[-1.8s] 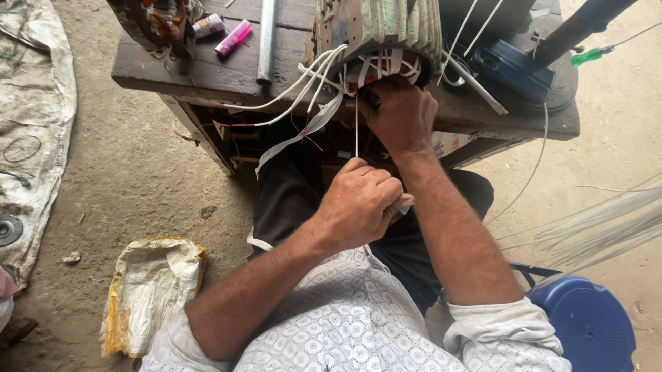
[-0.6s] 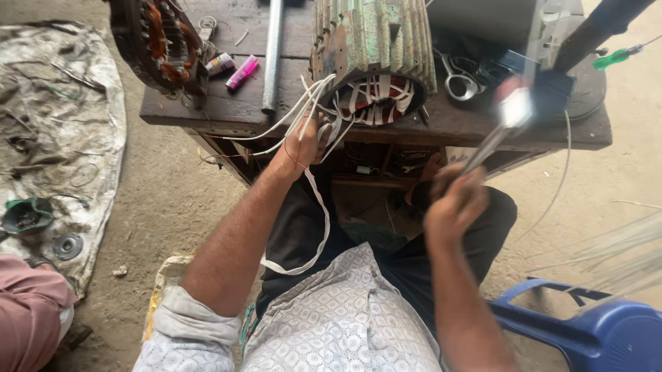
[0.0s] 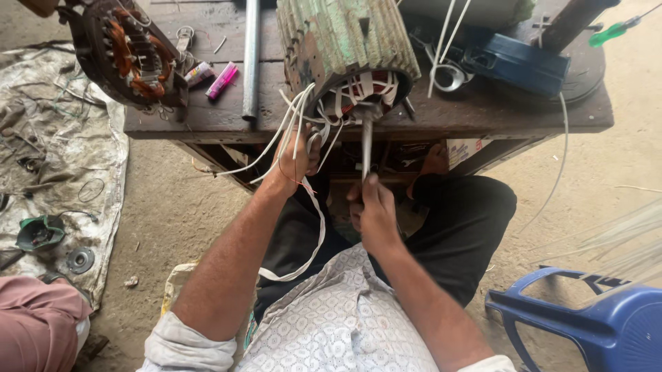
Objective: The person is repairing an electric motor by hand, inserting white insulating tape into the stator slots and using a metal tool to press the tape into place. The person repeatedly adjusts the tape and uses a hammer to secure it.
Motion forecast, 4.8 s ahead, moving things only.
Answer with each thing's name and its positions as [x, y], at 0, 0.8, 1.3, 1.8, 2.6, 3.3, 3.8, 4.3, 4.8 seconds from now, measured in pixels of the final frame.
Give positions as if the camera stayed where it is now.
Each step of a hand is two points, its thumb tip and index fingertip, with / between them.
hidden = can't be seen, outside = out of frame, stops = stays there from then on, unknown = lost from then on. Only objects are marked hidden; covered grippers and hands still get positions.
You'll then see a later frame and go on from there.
small red-tipped metal mallet: [367, 139] [366, 153] [416, 158] [443, 61] [376, 148] [371, 149] [377, 162] [361, 153] [444, 124]
left hand: [304, 119]/[311, 146] [300, 116]/[310, 139] [296, 118]/[305, 144] [336, 156]/[322, 163] [329, 154]/[327, 141] [334, 151]/[333, 148] [330, 153]/[331, 139] [332, 152]/[334, 141] [329, 153]/[334, 145]
right hand: [373, 178]/[353, 199] [377, 184]/[358, 209] [407, 198]/[380, 207] [468, 88]/[474, 82] [404, 184]/[410, 170] [403, 181]/[412, 167] [407, 188]/[412, 179] [396, 172]/[404, 164] [459, 163]/[463, 158]

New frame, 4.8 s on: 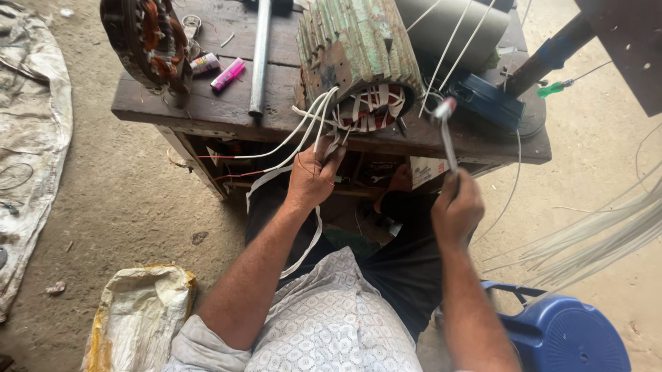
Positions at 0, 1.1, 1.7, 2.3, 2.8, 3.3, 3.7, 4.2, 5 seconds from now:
small red-tipped metal mallet: [447, 136] [462, 136] stops
white insulating tape: [318, 227] [333, 223] [330, 223] [345, 164] [346, 166] [400, 135] [354, 150] [360, 153] [361, 167]
left hand: [342, 149]/[346, 142] [338, 163]/[343, 152] [338, 164]/[340, 156] [343, 169]/[348, 158] [342, 175]/[348, 165] [338, 176]/[341, 171] [339, 181]/[343, 170] [337, 182]/[344, 171] [336, 184]/[338, 172]
right hand: [451, 174]/[453, 170] [365, 119]/[369, 106] [361, 127]/[362, 118] [374, 129]/[375, 126] [375, 134]/[385, 122] [435, 153]/[437, 133] [378, 137]/[389, 141] [376, 134]/[381, 126] [374, 146]/[376, 129]

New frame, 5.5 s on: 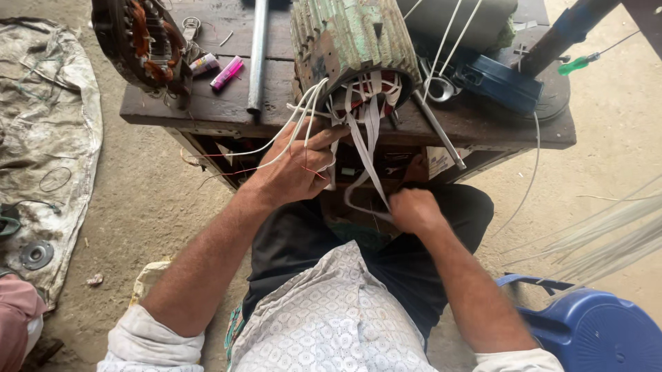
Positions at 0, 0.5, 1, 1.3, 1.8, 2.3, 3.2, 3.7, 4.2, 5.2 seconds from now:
white insulating tape: [369, 170] [345, 165] [366, 177] [356, 148] [354, 193] [355, 188] [349, 181] [345, 178] [354, 215] [350, 191]
left hand: [323, 182]/[318, 172] [319, 168]/[322, 158] [321, 174]/[320, 160] [327, 177]/[325, 155] [336, 173]/[327, 154] [327, 170]/[323, 158] [327, 171]/[328, 151] [330, 157]/[339, 154] [365, 196]/[353, 197] [354, 198]/[333, 203]
right hand: [394, 209]/[395, 209] [332, 133]/[338, 133] [389, 209]/[394, 200] [344, 135]/[355, 133] [386, 292]/[381, 290] [398, 220]/[401, 206] [363, 206]/[365, 205] [344, 172]/[341, 174] [347, 136]/[345, 122] [340, 137]/[349, 126]

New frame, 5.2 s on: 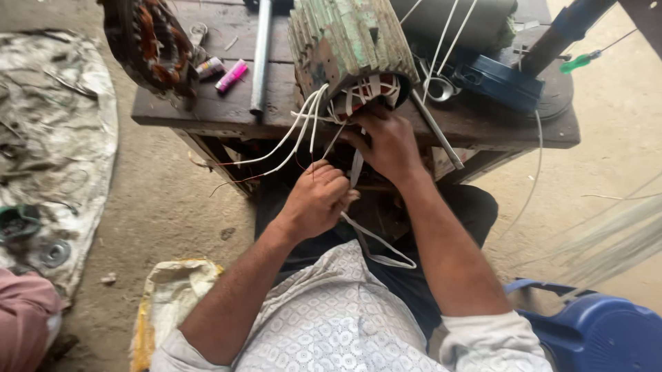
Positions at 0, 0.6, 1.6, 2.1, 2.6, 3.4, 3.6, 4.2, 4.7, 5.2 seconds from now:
small red-tipped metal mallet: [433, 125] [427, 94] [426, 146] [357, 130] [372, 137] [418, 156] [363, 145] [388, 154] [432, 115] hidden
white insulating tape: [354, 186] [363, 171] [370, 157] [380, 164] [368, 157] [373, 152] [373, 161] [374, 153] [364, 167] [361, 168]
left hand: [358, 193]/[337, 198] [294, 104]/[297, 122] [301, 101]/[297, 120] [299, 99]/[296, 119] [298, 97]/[295, 121] [299, 98]/[296, 119] [297, 97]/[296, 119] [299, 99]/[298, 123] [307, 105]/[305, 127] [312, 109]/[326, 123]
right hand: [344, 132]/[353, 121] [433, 128]/[430, 133] [389, 180]/[367, 187] [355, 171]/[338, 193] [356, 171]/[337, 187] [381, 180]/[354, 196] [368, 171]/[348, 201] [378, 185]/[349, 207] [432, 153]/[429, 158] [371, 117]/[419, 49]

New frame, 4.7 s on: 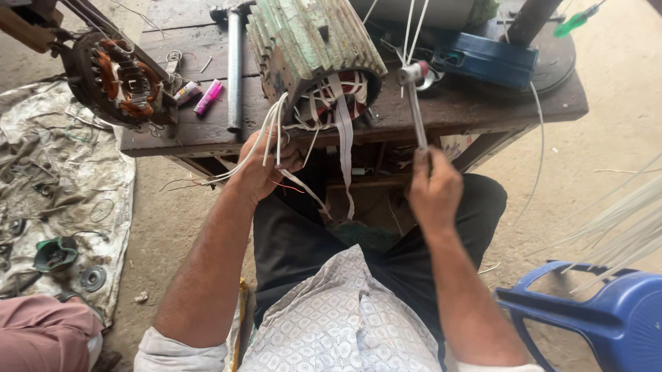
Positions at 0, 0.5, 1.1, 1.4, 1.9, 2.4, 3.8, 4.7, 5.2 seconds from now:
green ribbed motor stator: [316, 60] [305, 56] [332, 56] [331, 52] [333, 53] [314, 12] stops
small red-tipped metal mallet: [416, 109] hidden hidden hidden [427, 131] stops
white insulating tape: [346, 176] [343, 178] [352, 165] [357, 170] [358, 170] [347, 143] [283, 88] [300, 117] [294, 96]
left hand: [276, 122]/[278, 144] [283, 125]/[302, 135] [304, 125]/[318, 134] [309, 122]/[326, 133] [295, 112]/[310, 119] [242, 68]/[255, 92] [271, 130]/[270, 145] [295, 26]/[291, 63] [285, 78]/[286, 73]
right hand: [419, 152]/[420, 155] [337, 126]/[370, 48] [369, 88]/[403, 42] [371, 90]/[395, 26] [368, 66]/outside outside [283, 88]/[301, 86] [302, 88]/[306, 86] [294, 98]/[300, 96]

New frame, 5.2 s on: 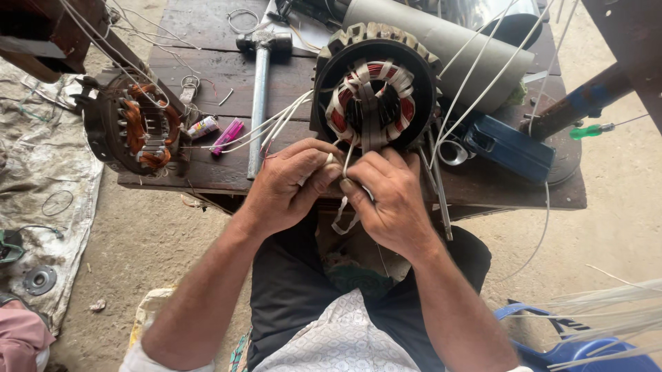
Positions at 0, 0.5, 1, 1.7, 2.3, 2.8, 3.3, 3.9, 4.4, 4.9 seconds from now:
white insulating tape: [346, 186] [359, 171] [341, 177] [359, 171] [359, 176] [356, 178] [354, 170] [353, 190] [356, 186] [367, 177]
left hand: [342, 169]/[344, 164] [336, 176]/[351, 165] [336, 164]/[337, 159] [340, 177]/[337, 176] [361, 207]/[356, 197] [353, 179]/[354, 167] [352, 175]/[355, 163] [342, 197]/[341, 186] [339, 167]/[345, 155] [318, 174]/[320, 183]
right hand: [345, 187]/[350, 181] [360, 171]/[366, 139] [352, 173]/[354, 160] [374, 142]/[373, 144] [375, 125]/[368, 132] [381, 127]/[378, 134] [344, 192]/[350, 162] [352, 172]/[350, 156] [358, 167]/[361, 153] [436, 168]/[432, 176]

